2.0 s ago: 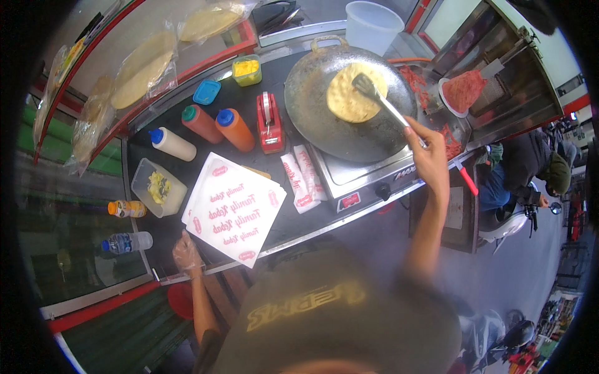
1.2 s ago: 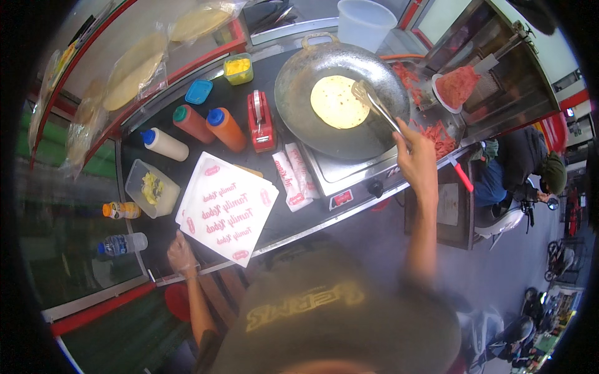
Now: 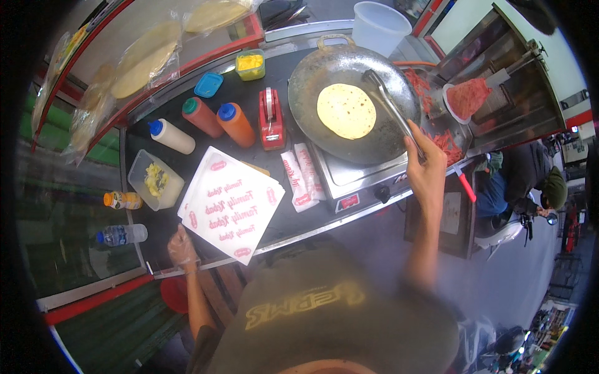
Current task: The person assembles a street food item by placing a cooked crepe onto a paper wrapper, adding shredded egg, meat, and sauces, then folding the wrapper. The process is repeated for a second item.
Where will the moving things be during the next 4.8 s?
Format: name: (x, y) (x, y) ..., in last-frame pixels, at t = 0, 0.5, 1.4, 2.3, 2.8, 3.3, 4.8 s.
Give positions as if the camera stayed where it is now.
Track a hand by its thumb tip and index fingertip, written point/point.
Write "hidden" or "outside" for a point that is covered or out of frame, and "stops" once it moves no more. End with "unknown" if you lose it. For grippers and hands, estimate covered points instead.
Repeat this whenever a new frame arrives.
round thin crepe: (346, 111) (347, 106) (353, 94) (306, 103) (227, 170) (219, 167) (230, 201)
metal tongs: (393, 110) (392, 115) (396, 108) (285, 137) (394, 113) (430, 142) hidden
left hand: (180, 225)/(184, 239) (179, 225)/(183, 240) (179, 226)/(182, 239) (211, 230)/(206, 219) (205, 230)/(202, 218) (228, 191)/(221, 177) (164, 176)/(162, 174)
right hand: (405, 146)/(407, 130) (407, 137)/(405, 128) (412, 136)/(410, 124) (360, 134)/(360, 124) (423, 136)/(427, 120) (423, 152)/(431, 158) (275, 240)/(283, 235)

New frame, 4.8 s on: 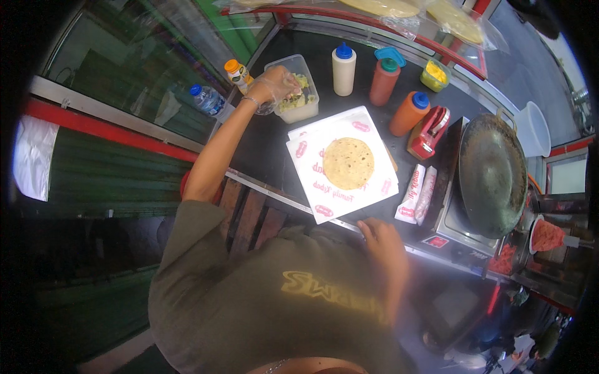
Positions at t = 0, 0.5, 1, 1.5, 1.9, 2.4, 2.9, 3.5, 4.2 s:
metal tongs: hidden hidden hidden hidden hidden hidden (521, 237) (510, 226) (526, 224)
left hand: (299, 92)/(296, 89) (353, 156)/(355, 147) (338, 159)/(341, 145) (307, 91)/(301, 87) (304, 99)/(304, 94) (301, 93)/(296, 90) (287, 89)/(282, 87) (299, 105)/(301, 99) (308, 144)/(311, 135)
right hand: (361, 224)/(365, 224) (371, 214)/(374, 214) (378, 224)/(379, 222) (346, 298)/(339, 287) (343, 350)/(336, 346) (352, 354)/(337, 350) (379, 332)/(364, 327) (499, 229)/(506, 229) (516, 230)/(519, 227)

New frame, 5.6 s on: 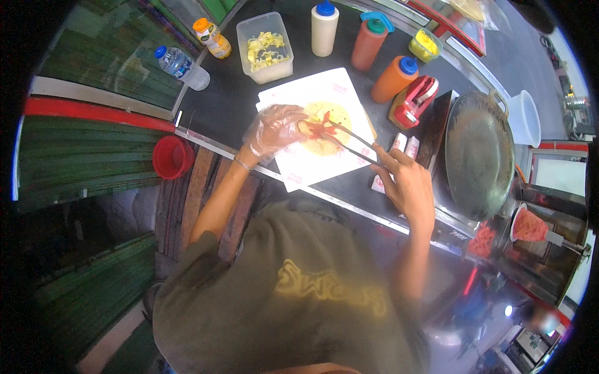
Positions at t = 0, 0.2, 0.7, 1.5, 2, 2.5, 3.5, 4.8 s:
metal tongs: (354, 145) (437, 151) hidden hidden hidden hidden hidden hidden
orange sauce bottle with blue cap: (394, 79) (394, 79) (392, 73) (360, 119) (365, 114) (407, 77) (398, 75) (398, 75)
red sauce bottle with green cap: (368, 44) (368, 44) (368, 44) (368, 44) (368, 44) (368, 44) (523, 191) (368, 51)
left hand: (306, 138)/(305, 118) (303, 135)/(303, 116) (399, 93)/(387, 56) (245, 115)/(243, 103) (257, 121)/(266, 117) (410, 94)/(405, 62) (268, 115)/(252, 82) (359, 41)/(331, 10)
right hand: (378, 167)/(379, 145) (448, 188)/(457, 169) (505, 224)/(508, 222) (351, 120)/(374, 103) (355, 124)/(380, 100) (388, 219)/(432, 173) (440, 138)/(465, 115) (389, 177)/(401, 150)

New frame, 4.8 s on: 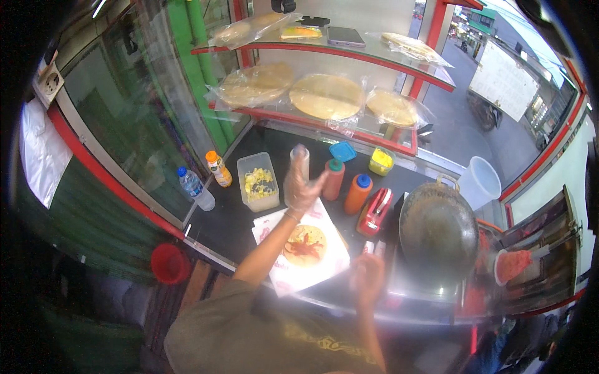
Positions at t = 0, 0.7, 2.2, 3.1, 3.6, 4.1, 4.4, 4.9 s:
white mayonnaise bottle with blue cap: (299, 166) (497, 275) (351, 243) (335, 223) (320, 255) (297, 169) stops
left hand: (326, 172)/(304, 150) (241, 227)/(233, 213) (247, 242)/(248, 238) (245, 240)/(246, 237) (307, 223)/(319, 225) (313, 165)/(291, 147) (280, 224)/(280, 216) (287, 249)/(289, 247)
right hand: (357, 273)/(366, 252) (413, 235)/(431, 207) (342, 237)/(362, 221) (324, 223)/(342, 208) (309, 285)/(320, 264) (330, 275)/(338, 259) (343, 261)/(345, 253) (336, 255)/(337, 247)

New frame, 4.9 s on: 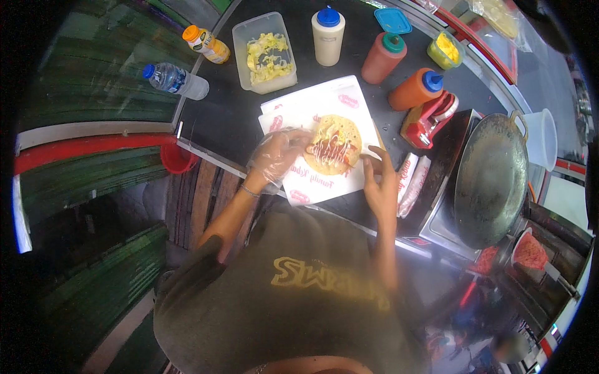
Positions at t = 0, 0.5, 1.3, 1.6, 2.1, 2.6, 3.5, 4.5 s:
round thin crepe: (332, 145) (335, 148) (337, 141) (335, 152) (335, 152) (336, 153) (313, 182) (306, 187)
white printed paper wrapper: (325, 143) (325, 143) (326, 145) (324, 161) (318, 163) (324, 153) (317, 163) (313, 164)
bunch of red meat strips: (331, 151) (334, 152) (343, 140) hidden hidden hidden hidden hidden
left hand: (306, 144)/(309, 138) (306, 148)/(313, 143) (324, 144)/(319, 134) (333, 144)/(321, 133) (319, 151)/(317, 144) (320, 148)/(332, 136) (303, 178)/(321, 165) (292, 190)/(303, 177)
right hand: (368, 161)/(371, 148) (367, 159)/(371, 148) (350, 119)/(349, 111) (345, 143)/(340, 129) (337, 158)/(329, 134) (351, 134)/(350, 121) (302, 211)/(301, 202) (306, 199)/(310, 194)

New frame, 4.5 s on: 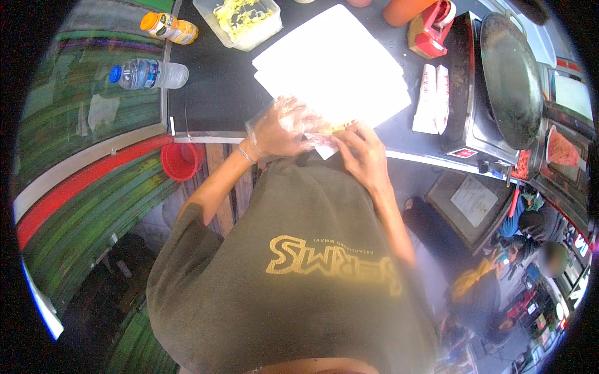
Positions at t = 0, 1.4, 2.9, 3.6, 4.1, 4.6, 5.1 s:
white printed paper wrapper: (328, 108) (331, 98) (312, 97) (315, 97) (325, 74) (322, 76) (325, 97)
left hand: (316, 140)/(322, 122) (324, 97)/(328, 85) (295, 88)/(295, 85) (306, 97)/(306, 83) (301, 61)/(288, 57) (297, 57)/(288, 58) (308, 104)/(303, 96)
right hand: (335, 144)/(337, 137) (351, 103)/(344, 86) (329, 102)/(316, 83) (333, 99)/(328, 88) (309, 92)/(298, 76) (316, 92)/(304, 77) (342, 96)/(334, 79)

